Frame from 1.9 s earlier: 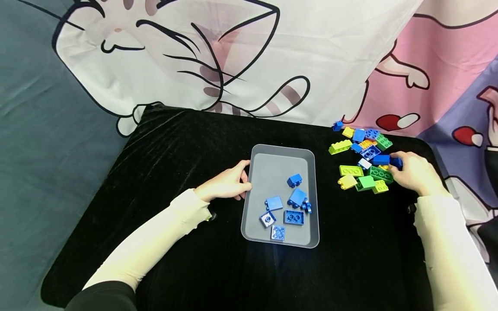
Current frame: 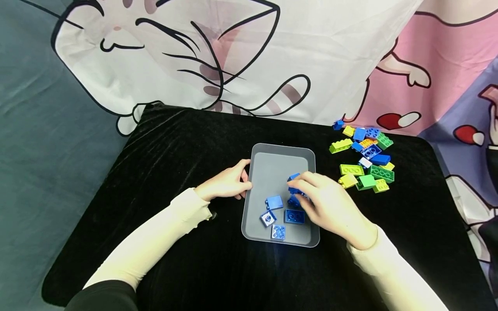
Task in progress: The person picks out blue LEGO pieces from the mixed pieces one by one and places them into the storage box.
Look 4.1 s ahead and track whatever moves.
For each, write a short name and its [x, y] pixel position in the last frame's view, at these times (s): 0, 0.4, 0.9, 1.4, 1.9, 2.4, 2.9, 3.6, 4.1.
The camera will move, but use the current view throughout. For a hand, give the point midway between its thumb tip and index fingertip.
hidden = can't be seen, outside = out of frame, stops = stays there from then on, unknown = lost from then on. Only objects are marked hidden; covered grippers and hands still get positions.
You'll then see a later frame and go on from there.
small blue LEGO brick: [296, 191] [270, 217] stops
square blue LEGO brick: [365, 163] [365, 163] [365, 163] [365, 163] [365, 163] [365, 163] [367, 158] [323, 170] [296, 195]
right hand: [291, 193] [288, 198] [311, 183] [339, 164] [358, 162] [364, 163] [366, 158] [323, 171] [293, 197]

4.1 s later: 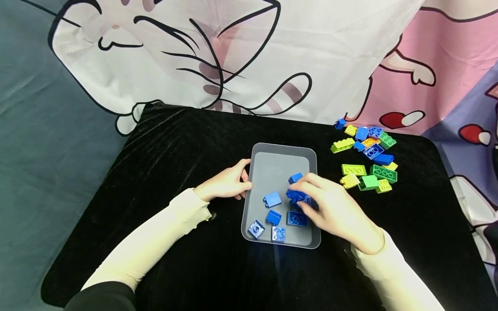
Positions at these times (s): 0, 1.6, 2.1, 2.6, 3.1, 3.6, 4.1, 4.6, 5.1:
square blue LEGO brick: [296, 196] [286, 206] stops
wide blue LEGO brick: [384, 160] [384, 160] [384, 160] [384, 160] [384, 158] [384, 158] [369, 159] [327, 179] [299, 203]
right hand: [294, 198] [311, 184] [352, 158] [375, 154] [380, 155] [382, 155] [367, 158] [323, 180] [291, 206]

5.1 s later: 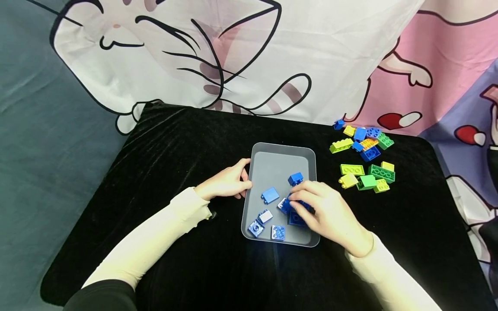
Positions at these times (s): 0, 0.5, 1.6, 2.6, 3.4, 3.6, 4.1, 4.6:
wide blue LEGO brick: [299, 202] [285, 215] [277, 214] stops
large rectangular blue LEGO brick: [370, 154] [370, 154] [370, 154] [370, 154] [370, 154] [371, 153] [360, 152] [331, 171]
right hand: [291, 205] [278, 220] [307, 186] [361, 146] [369, 153] [370, 152] [359, 150] [328, 170]

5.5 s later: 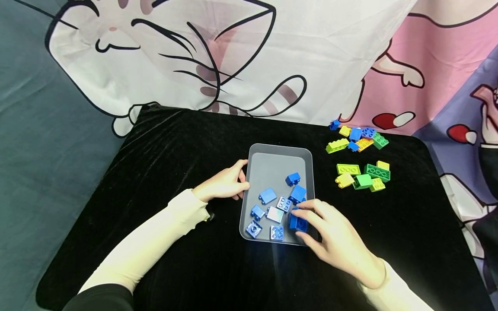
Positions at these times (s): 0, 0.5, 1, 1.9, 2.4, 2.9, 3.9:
right hand: [294, 225] [289, 239] [299, 221] [329, 156] [342, 146] [351, 146] [357, 149]

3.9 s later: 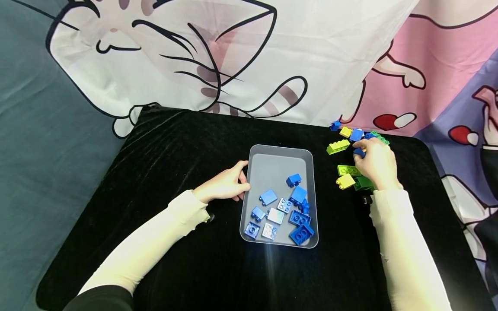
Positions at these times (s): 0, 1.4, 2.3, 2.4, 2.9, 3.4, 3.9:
small narrow blue LEGO brick: [360, 153] [296, 184] [266, 180] stops
right hand: [358, 150] [289, 185] [290, 182] [295, 178] [325, 156] [350, 139] [365, 138]

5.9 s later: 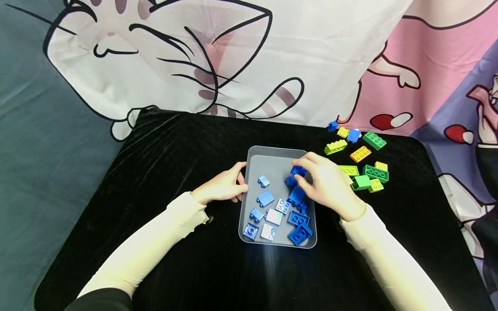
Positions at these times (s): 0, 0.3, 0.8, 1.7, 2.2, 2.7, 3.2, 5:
square dark blue LEGO brick: [299, 170] [290, 182] [273, 179] stops
square blue LEGO brick: [353, 136] [353, 136] [353, 136] [353, 136] [353, 136] hidden hidden [295, 174]
right hand: [294, 171] [284, 183] [273, 191] [296, 167] [321, 144] [342, 136] [351, 141] [290, 176]

